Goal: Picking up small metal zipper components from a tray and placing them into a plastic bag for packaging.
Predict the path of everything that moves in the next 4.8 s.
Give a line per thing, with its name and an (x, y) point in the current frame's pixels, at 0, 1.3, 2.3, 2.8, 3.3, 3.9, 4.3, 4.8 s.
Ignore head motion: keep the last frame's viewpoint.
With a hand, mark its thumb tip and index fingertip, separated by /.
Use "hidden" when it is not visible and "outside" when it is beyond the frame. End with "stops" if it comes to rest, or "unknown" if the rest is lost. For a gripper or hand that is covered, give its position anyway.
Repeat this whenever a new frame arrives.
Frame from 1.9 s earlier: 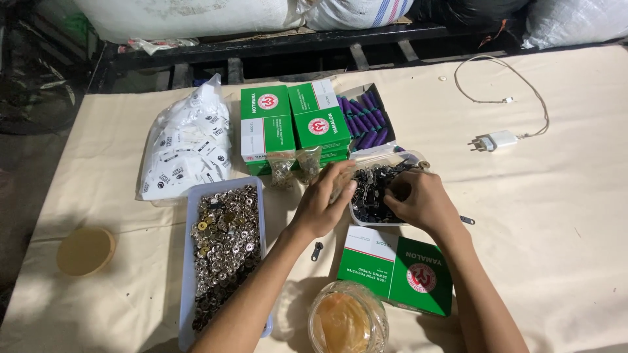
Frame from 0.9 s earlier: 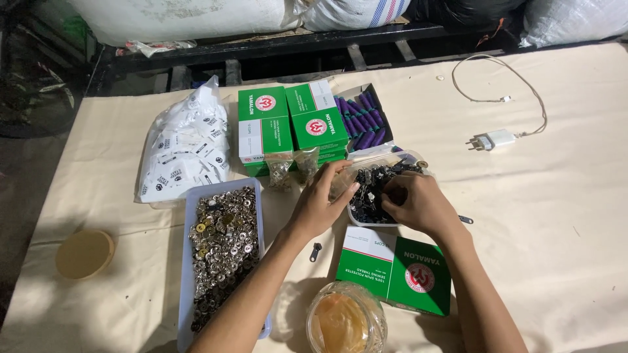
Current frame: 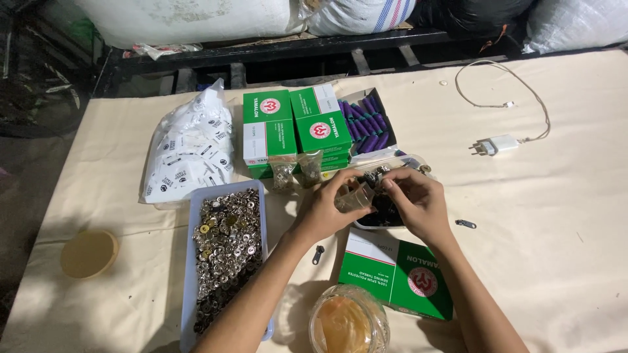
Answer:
small clear plastic bag: (353, 197) (351, 194) (326, 177) (332, 178) (334, 179) (339, 184) stops
small metal zipper component: (382, 181) (368, 177) hidden hidden hidden hidden hidden hidden
left hand: (369, 212)/(362, 176) (364, 207)/(358, 176) (334, 169)/(345, 186) (349, 180)/(340, 177) (346, 180)/(341, 168) (349, 182)/(345, 171) stops
right hand: (385, 181)/(382, 177) (368, 200)/(368, 170) (406, 168)/(403, 166) (397, 193)/(396, 184) (393, 190)/(385, 179) (387, 207)/(377, 198) (385, 211)/(378, 197) (390, 190)/(384, 182)

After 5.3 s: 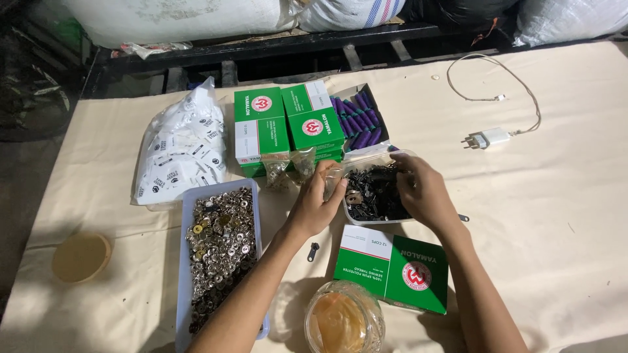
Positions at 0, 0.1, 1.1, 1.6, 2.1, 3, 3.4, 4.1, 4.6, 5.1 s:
right hand: (399, 176)/(392, 155) (399, 180)/(390, 165) (377, 193)/(374, 179) (393, 177)/(384, 168) (387, 179)/(386, 170) (370, 210)/(381, 176) (378, 185)/(384, 174) (378, 192)/(373, 174) (395, 170)/(383, 165) (383, 202)/(383, 180)

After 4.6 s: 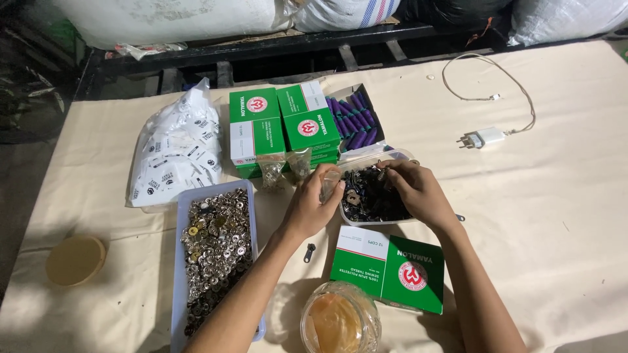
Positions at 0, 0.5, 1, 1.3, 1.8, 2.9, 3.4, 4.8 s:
right hand: (391, 170)/(379, 165) (379, 202)/(379, 180) (380, 186)/(381, 174) (372, 218)/(377, 175) (381, 181)/(384, 171) (384, 180)/(383, 170) (401, 181)/(387, 158) (402, 184)/(390, 178)

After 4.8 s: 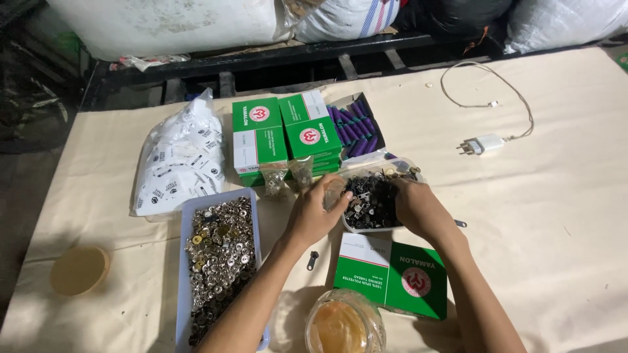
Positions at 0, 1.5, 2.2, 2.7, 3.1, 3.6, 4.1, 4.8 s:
left hand: (349, 195)/(344, 183) (346, 195)/(344, 186) (345, 194)/(344, 186) (345, 193)/(344, 184) (344, 193)/(344, 185) (345, 193)/(343, 185) (338, 187)/(342, 185) (341, 187)/(342, 184)
right hand: (403, 191)/(391, 185) (378, 182)/(375, 182) (390, 182)/(377, 181) (392, 186)/(382, 171) (373, 195)/(376, 180) (383, 192)/(379, 180) (369, 217)/(375, 182) (387, 185)/(387, 178)

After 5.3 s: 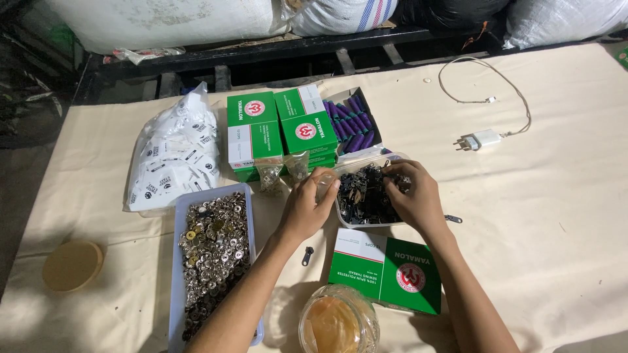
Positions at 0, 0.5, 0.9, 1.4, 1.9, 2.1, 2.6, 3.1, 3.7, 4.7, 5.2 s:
left hand: (338, 183)/(336, 179) (331, 177)/(334, 186) (325, 175)/(326, 161) (345, 190)/(340, 175) stops
right hand: (386, 180)/(384, 171) (384, 184)/(371, 176) (396, 185)/(389, 174) (380, 185)/(371, 174) (354, 215)/(372, 174) (360, 202)/(374, 174) (383, 181)/(382, 170) (389, 172)/(389, 174) (389, 171)/(381, 170) (384, 183)/(381, 166) (388, 182)/(385, 166)

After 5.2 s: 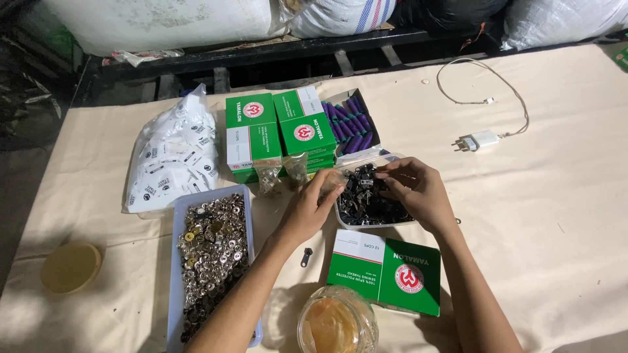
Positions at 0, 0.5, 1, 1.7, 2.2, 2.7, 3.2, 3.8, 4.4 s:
right hand: (387, 182)/(384, 167) (393, 201)/(397, 214) (380, 197)/(367, 186) (382, 191)/(381, 180) (359, 222)/(377, 189) (353, 221)/(379, 191) (371, 188)/(378, 188) (369, 193)/(366, 192) (366, 188)/(365, 186)

